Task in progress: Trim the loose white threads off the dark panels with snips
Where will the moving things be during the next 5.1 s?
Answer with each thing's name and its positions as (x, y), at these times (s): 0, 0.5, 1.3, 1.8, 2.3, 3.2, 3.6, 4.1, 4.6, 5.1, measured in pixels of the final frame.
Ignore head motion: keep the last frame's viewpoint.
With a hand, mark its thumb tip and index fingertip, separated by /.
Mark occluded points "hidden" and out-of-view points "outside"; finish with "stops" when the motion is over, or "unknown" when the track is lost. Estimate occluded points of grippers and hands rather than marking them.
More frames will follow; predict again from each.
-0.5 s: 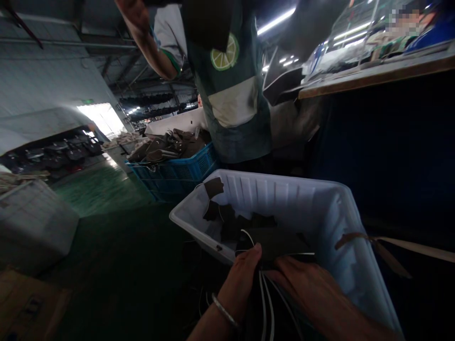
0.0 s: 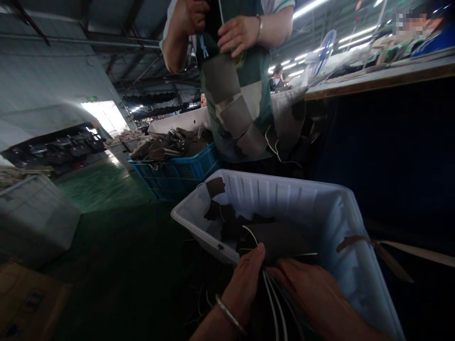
pink-handled thread snips: hidden hidden hidden hidden (289, 263) (297, 267) (292, 268) (278, 278) (279, 244) (272, 211)
chain of dark white-edged panels: (270, 273) (274, 273) (276, 274) (275, 273) (276, 285) (281, 307) (276, 311) (251, 297) (238, 276) (250, 266)
right hand: (275, 270)/(276, 281) (274, 256)/(283, 275) (277, 263)/(286, 281) (275, 260)/(285, 277) (280, 276)/(273, 252) (287, 272)/(280, 270) (281, 267)/(275, 267) (275, 295)/(269, 275) (269, 245)/(274, 258) (263, 216)/(261, 225)

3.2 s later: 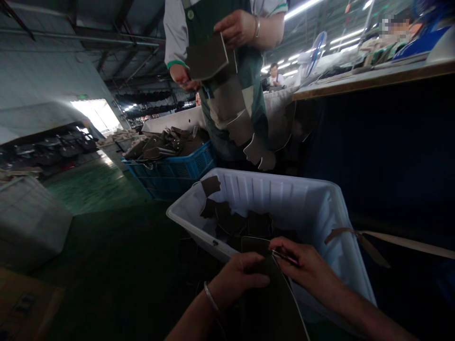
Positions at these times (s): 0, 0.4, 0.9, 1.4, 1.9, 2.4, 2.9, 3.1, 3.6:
pink-handled thread snips: (284, 256) (280, 256) (268, 267) (268, 234) (260, 204) (288, 212) (286, 234) (286, 240) hidden
chain of dark white-edged panels: (269, 292) (264, 296) (242, 284) (229, 266) (240, 255) (255, 255) (280, 267) (274, 274) (289, 278)
left hand: (273, 284)/(276, 274) (267, 273)/(264, 268) (234, 240)/(231, 240) (199, 235)/(198, 236) (214, 220)/(214, 206) (256, 260)/(244, 227) (271, 264)/(269, 266) (260, 259)/(257, 261) (273, 281)/(270, 282)
right hand: (275, 260)/(269, 260) (270, 256)/(264, 256) (265, 282)/(259, 265) (259, 236)/(263, 248) (252, 209)/(250, 217) (271, 219)/(273, 229) (273, 244)/(272, 251) (271, 253)/(269, 260) unknown

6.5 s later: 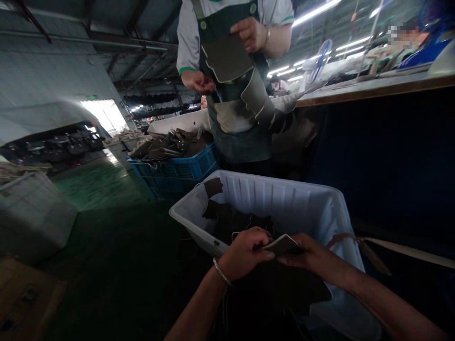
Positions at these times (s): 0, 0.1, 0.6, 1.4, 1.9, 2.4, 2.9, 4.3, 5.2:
pink-handled thread snips: hidden hidden (313, 226) (317, 226) (311, 231) hidden hidden (308, 237) (331, 227)
chain of dark white-edged panels: (283, 277) (282, 275) (281, 266) (290, 265) (293, 272) (274, 281) (279, 280) (303, 286) (313, 277)
left hand: (276, 257)/(269, 255) (263, 243)/(260, 243) (259, 275)/(264, 261) (271, 290)/(275, 274) (272, 290)/(280, 260) (270, 284)/(275, 258) (281, 299)/(288, 266) (293, 295)/(295, 259) (286, 277)/(292, 277)
right hand: (279, 259)/(277, 261) (281, 259)/(277, 261) (289, 244)/(289, 241) (296, 228)/(291, 232) (300, 236)/(299, 231) (280, 255)/(279, 274) (276, 247)/(291, 274) (296, 250)/(301, 255) (321, 233)/(317, 228)

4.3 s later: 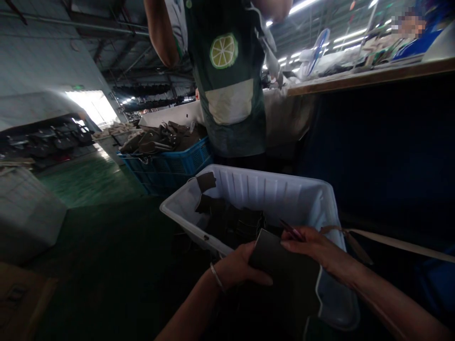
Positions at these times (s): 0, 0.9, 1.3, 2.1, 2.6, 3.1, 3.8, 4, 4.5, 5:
pink-handled thread snips: (292, 231) (316, 220) (277, 263) hidden hidden hidden hidden hidden (276, 250) (294, 202)
chain of dark white-edged panels: (284, 279) (294, 271) (281, 270) (274, 269) (275, 268) (276, 267) (275, 266) (270, 275) (247, 270) (247, 229)
left hand: (274, 290)/(279, 252) (267, 272)/(274, 271) (275, 276)/(283, 269) (273, 276)/(278, 260) (269, 273)/(275, 260) (269, 273)/(275, 255) (271, 271)/(276, 255) (269, 264)/(270, 246) (268, 241)/(272, 218) (234, 233)/(254, 249)
right hand: (279, 244)/(284, 248) (305, 227)/(303, 221) (277, 258)/(280, 280) (270, 254)/(277, 274) (269, 250)/(273, 271) (271, 249)/(273, 270) (271, 248)/(273, 267) (276, 242)/(275, 258) (262, 265)/(263, 265) (276, 205)/(284, 220)

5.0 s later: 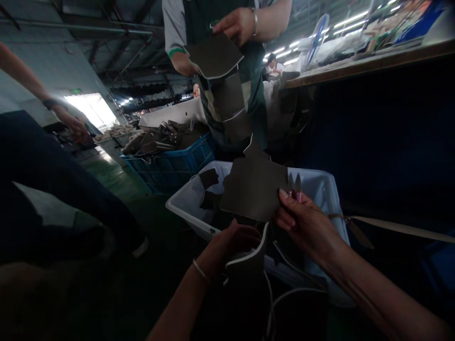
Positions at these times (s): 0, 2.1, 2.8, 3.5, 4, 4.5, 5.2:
pink-handled thread snips: (296, 190) (269, 177) (293, 196) hidden hidden hidden hidden
chain of dark white-edged panels: (252, 218) (244, 213) (264, 227) (262, 230) (263, 237) (264, 238) (261, 247)
right hand: (279, 194)/(287, 207) (251, 184)/(256, 186) (281, 198)/(285, 197) (267, 236)/(272, 262) (264, 237)/(271, 265) (265, 239)/(270, 263) (260, 231)/(266, 250)

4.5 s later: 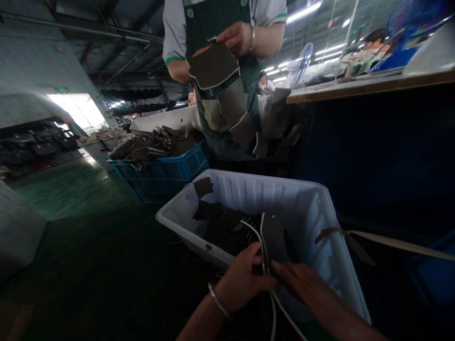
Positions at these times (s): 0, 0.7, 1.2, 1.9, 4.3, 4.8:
pink-handled thread snips: hidden hidden (282, 266) (335, 229) (344, 208) hidden
chain of dark white-edged panels: (272, 260) (267, 270) (265, 290) (300, 280) (332, 282) (273, 274)
left hand: (284, 288)/(279, 257) (279, 279)/(275, 252) (270, 256)/(262, 239) (268, 294)/(274, 284) (277, 303)/(282, 296) (276, 267)/(281, 258)
right hand: (273, 261)/(278, 290) (266, 252)/(271, 273) (271, 271)/(271, 270) (317, 240)/(315, 241) (323, 221)/(318, 222) (305, 227)/(296, 248)

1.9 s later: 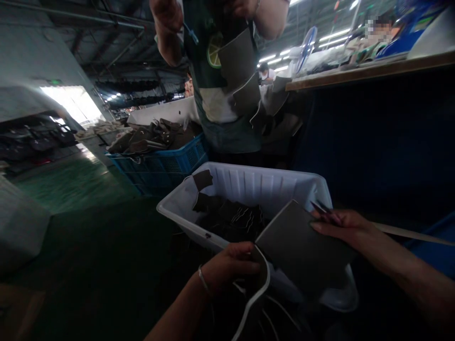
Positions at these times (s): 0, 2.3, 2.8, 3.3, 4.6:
pink-handled thread snips: (327, 214) (336, 193) hidden hidden hidden
chain of dark white-edged panels: (291, 260) (321, 261) (267, 255) (268, 249) (266, 261)
left hand: (261, 273)/(267, 265) (270, 281)/(275, 275) (270, 249)/(275, 242) (276, 255)/(280, 250) (273, 256)/(278, 245)
right hand: (310, 225)/(308, 225) (315, 205)/(311, 208) (299, 213)/(290, 233) (276, 256)/(270, 250) (274, 230)/(276, 253)

